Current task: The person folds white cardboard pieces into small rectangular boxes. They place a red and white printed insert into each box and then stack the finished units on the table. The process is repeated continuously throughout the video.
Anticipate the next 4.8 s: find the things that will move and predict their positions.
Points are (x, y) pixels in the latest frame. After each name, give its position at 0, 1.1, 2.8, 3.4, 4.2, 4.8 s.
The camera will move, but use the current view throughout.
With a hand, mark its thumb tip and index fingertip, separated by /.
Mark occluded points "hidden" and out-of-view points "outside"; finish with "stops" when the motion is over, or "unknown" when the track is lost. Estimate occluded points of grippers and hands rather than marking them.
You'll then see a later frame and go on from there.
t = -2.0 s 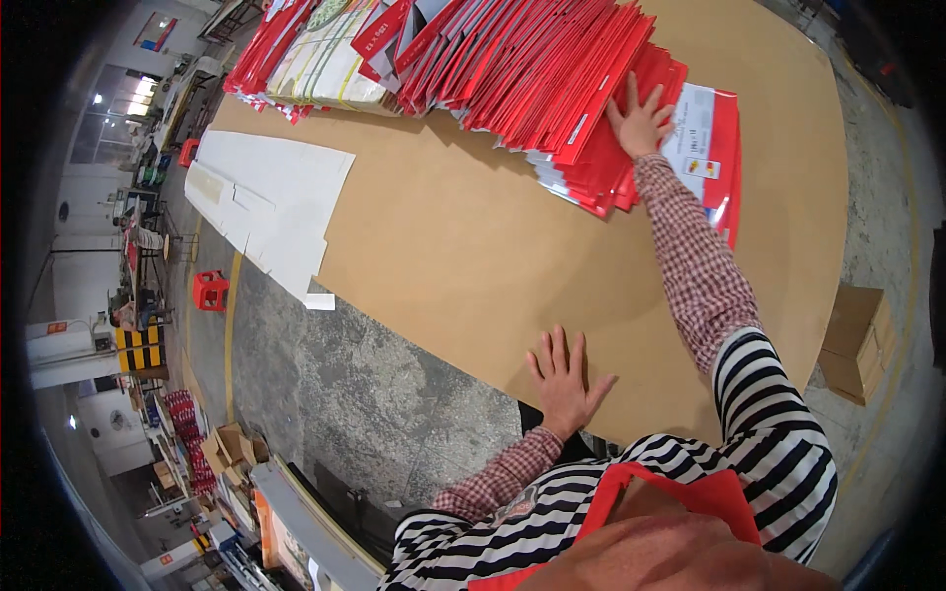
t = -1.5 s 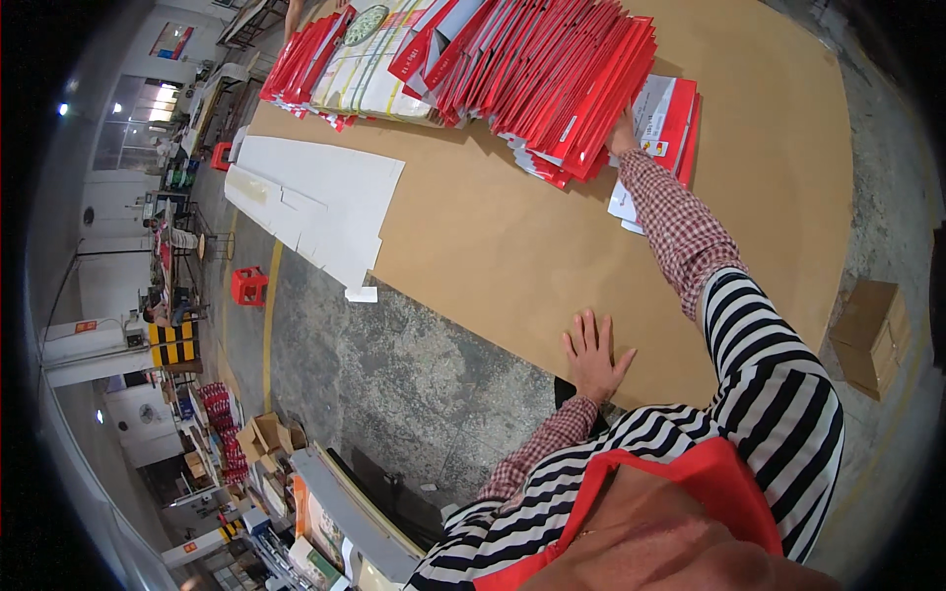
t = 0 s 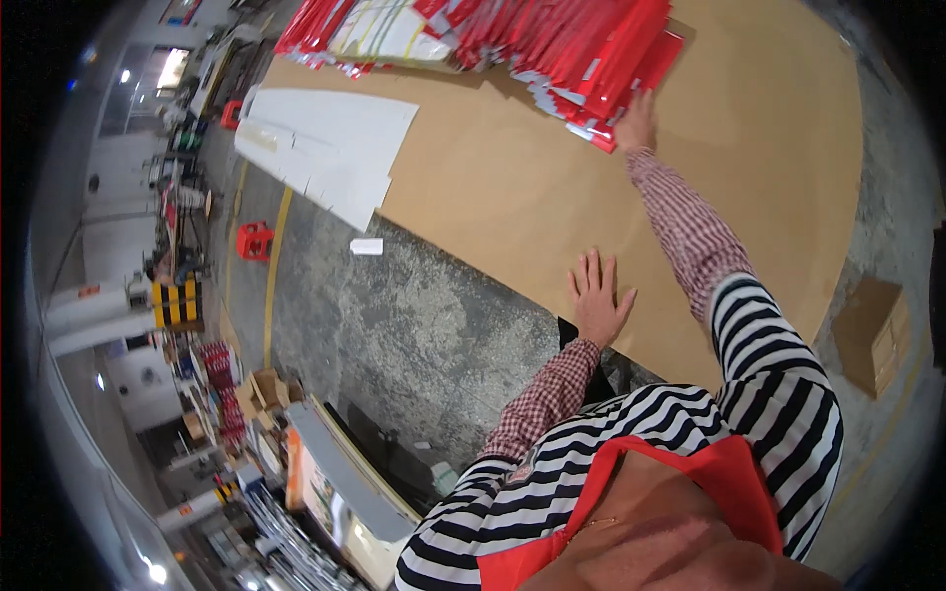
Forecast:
stack of flat white cardboard blanks: (343, 148) (343, 148) (389, 172) (512, 222) (526, 231) (526, 230)
left hand: (633, 291)/(609, 256) (301, 212)/(319, 231) (346, 205)/(344, 204) (427, 251)/(422, 247) (439, 261)/(438, 260) (606, 374)/(610, 362)
right hand: (622, 106)/(639, 87) (487, 155)/(478, 131) (493, 143)/(494, 119) (756, 314)/(763, 282) (766, 284)/(776, 261) (765, 275)/(775, 254)

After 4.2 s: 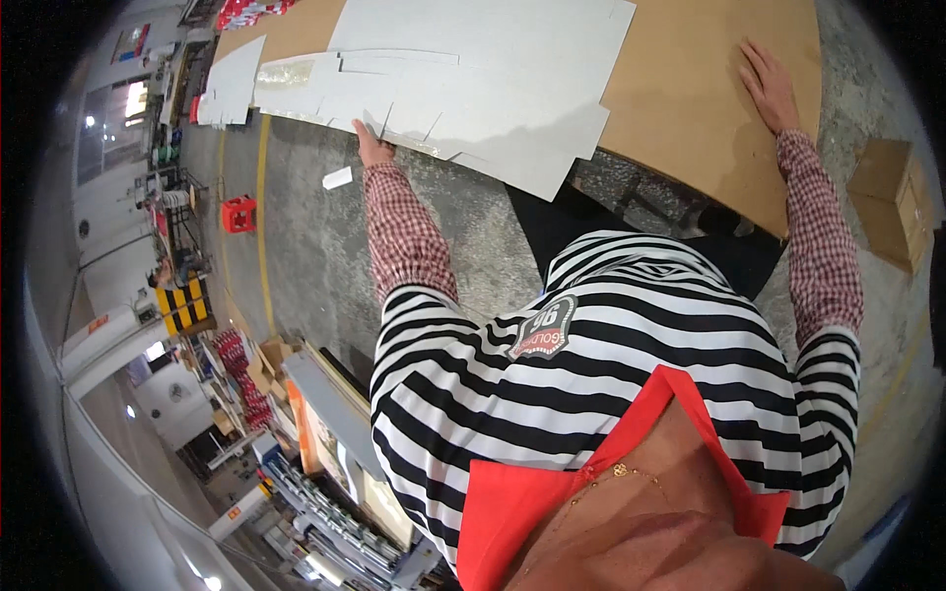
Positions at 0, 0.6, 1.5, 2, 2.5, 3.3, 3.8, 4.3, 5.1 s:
stack of flat white cardboard blanks: (458, 81) (441, 64) stops
red and white printed carton: hidden (494, 83) (774, 157) (780, 146) (778, 149) (783, 124) (776, 123) (787, 147) (795, 164)
left hand: (361, 120)/(367, 126) (557, 184)/(553, 161) (712, 188)/(717, 170) (736, 195)/(744, 177) (702, 162)/(700, 135) (713, 225)/(744, 178) (660, 117)/(644, 99) (616, 212)/(653, 174) (684, 171)/(678, 151)
right hand: (743, 69)/(745, 40) (740, 63)/(743, 39) (813, 238)/(824, 214) (760, 201)/(783, 152) (762, 214)/(765, 184) (782, 178)/(789, 131) (763, 185)/(775, 154) (707, 198)/(695, 157) (712, 208)/(706, 171)

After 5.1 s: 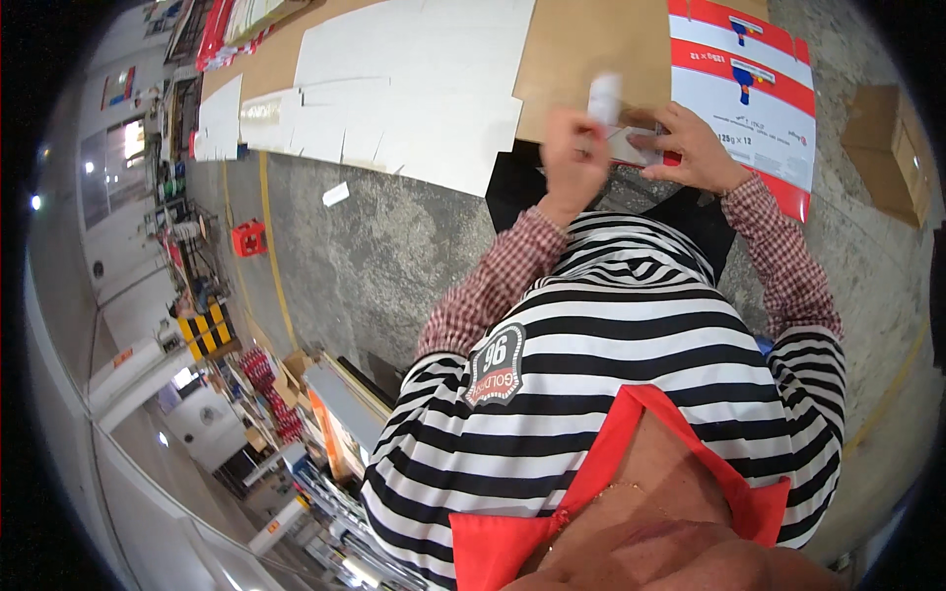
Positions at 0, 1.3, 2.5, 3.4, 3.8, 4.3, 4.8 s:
red and white printed carton: (732, 111) (750, 83) outside outside outside outside hidden
red and white printed carton: hidden hidden hidden hidden hidden (433, 78) (552, 83)
left hand: (606, 144)/(591, 126) (674, 118)/(682, 80) (503, 99)/(465, 67) outside outside (503, 181)/(471, 135) (619, 202)/(631, 163)
right hand: (648, 176)/(636, 139) (775, 172)/(779, 153) outside outside outside (599, 23)/(589, 6) (662, 148)/(633, 119)

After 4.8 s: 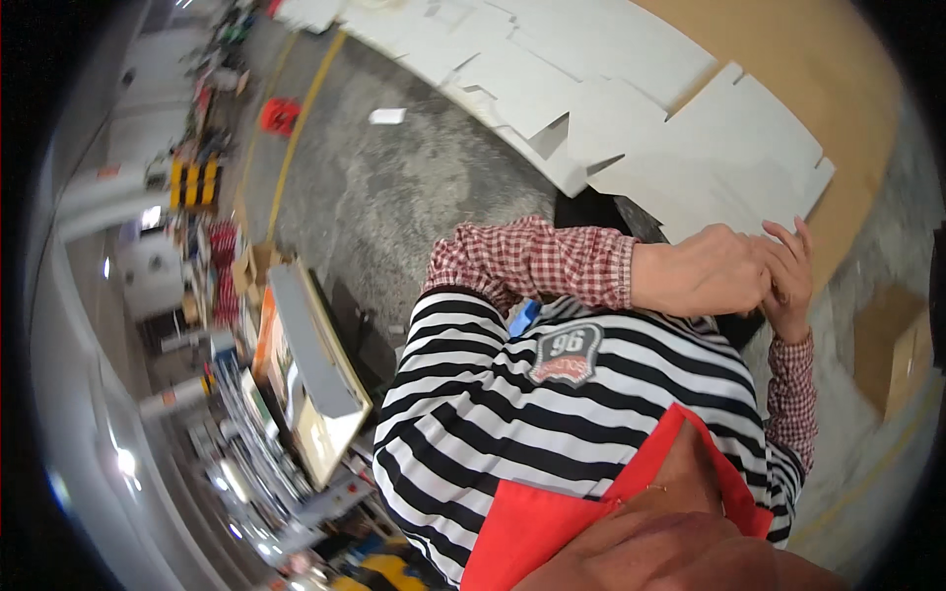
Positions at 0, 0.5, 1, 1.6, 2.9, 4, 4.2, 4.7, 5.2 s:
red and white printed carton: (709, 163) (816, 238) (826, 238) (831, 257) (806, 225) (808, 265) (819, 276) stops
left hand: (709, 294)/(736, 269) (739, 276)/(765, 250) (759, 253)/(785, 233) (735, 295)/(773, 269) (672, 199)/(697, 178) (648, 185)/(616, 166) (731, 255)/(745, 222) (741, 284)/(773, 210) (748, 272)/(775, 229)
right hand: (755, 267)/(754, 235) (816, 327)/(818, 322) (809, 268)/(835, 248) (776, 294)/(798, 261) (719, 223)/(730, 192) (723, 264)/(726, 233) (723, 268)/(731, 241) (760, 296)/(792, 253) (759, 288)/(781, 256)

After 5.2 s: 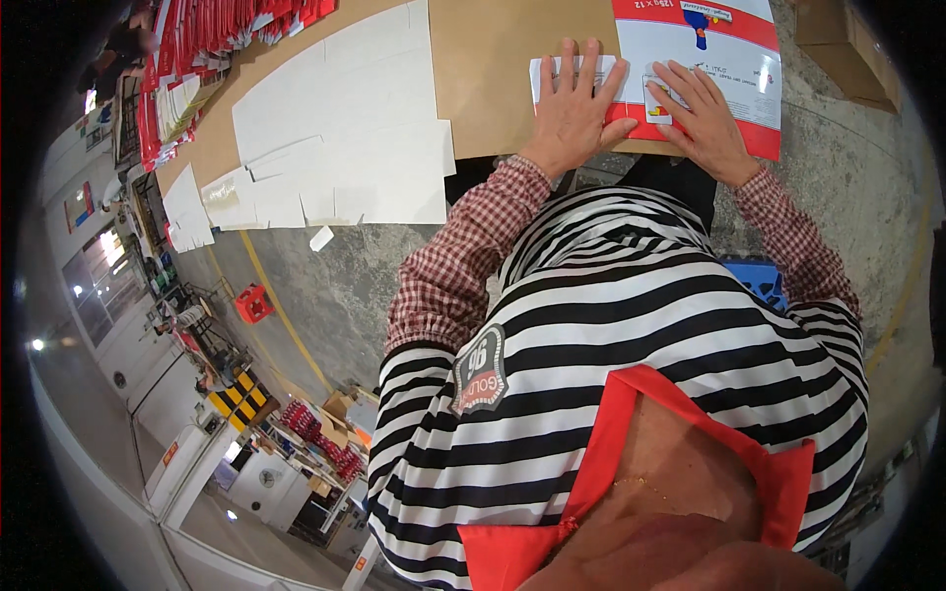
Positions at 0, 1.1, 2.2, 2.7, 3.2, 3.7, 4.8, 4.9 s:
red and white printed carton: (692, 77) outside outside outside outside (277, 11) hidden hidden
red and white printed carton: hidden hidden hidden hidden (374, 115) (358, 117) (666, 51) (666, 52)
left hand: (635, 125)/(620, 64) (482, 189)/(421, 161) (477, 193)/(426, 155) (481, 194)/(431, 157) (460, 198)/(436, 160) (392, 184)/(390, 160) (541, 120)/(530, 97) (559, 115)/(545, 90)
right hand: (660, 126)/(649, 80) outside unknown

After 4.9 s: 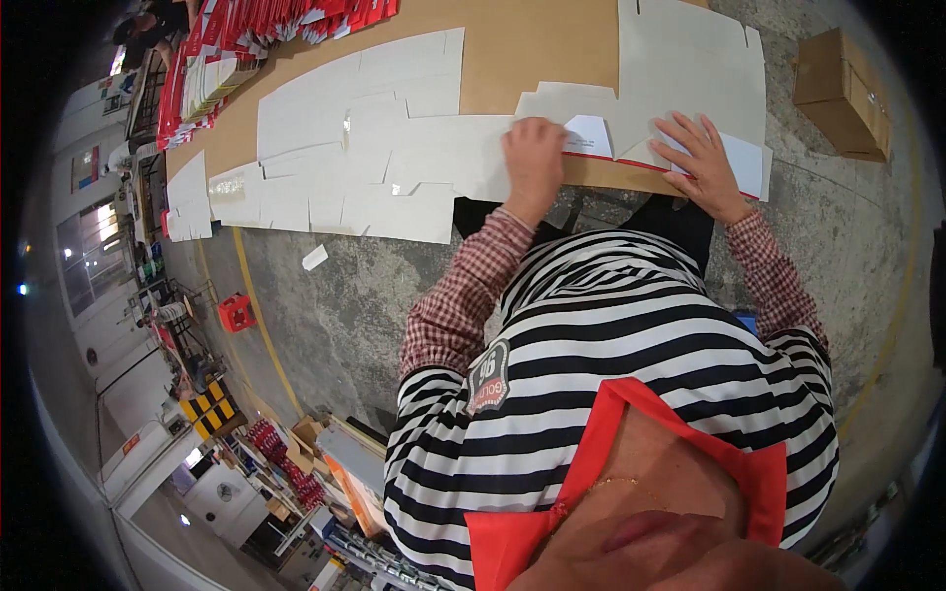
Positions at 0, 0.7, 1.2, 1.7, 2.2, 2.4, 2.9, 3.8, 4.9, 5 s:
red and white printed carton: (677, 103) (683, 98) (667, 92) (682, 94) (687, 113) (688, 111) (693, 114) (699, 106) outside outside
left hand: (576, 154)/(566, 129) (584, 178)/(595, 156) (531, 143)/(519, 136) (552, 146)/(541, 132) (521, 196)/(491, 171) (514, 186)/(509, 186) (638, 197)/(614, 107) (634, 146)/(632, 103) (463, 224)/(439, 190) (459, 225)/(443, 190)
right hand: (664, 175)/(654, 140) (702, 149)/(691, 95) (663, 160)/(659, 124) (593, 137)/(584, 90) (627, 197)/(613, 162) (626, 194)/(611, 161) (673, 177)/(658, 118) (765, 181)/(773, 166) outside outside

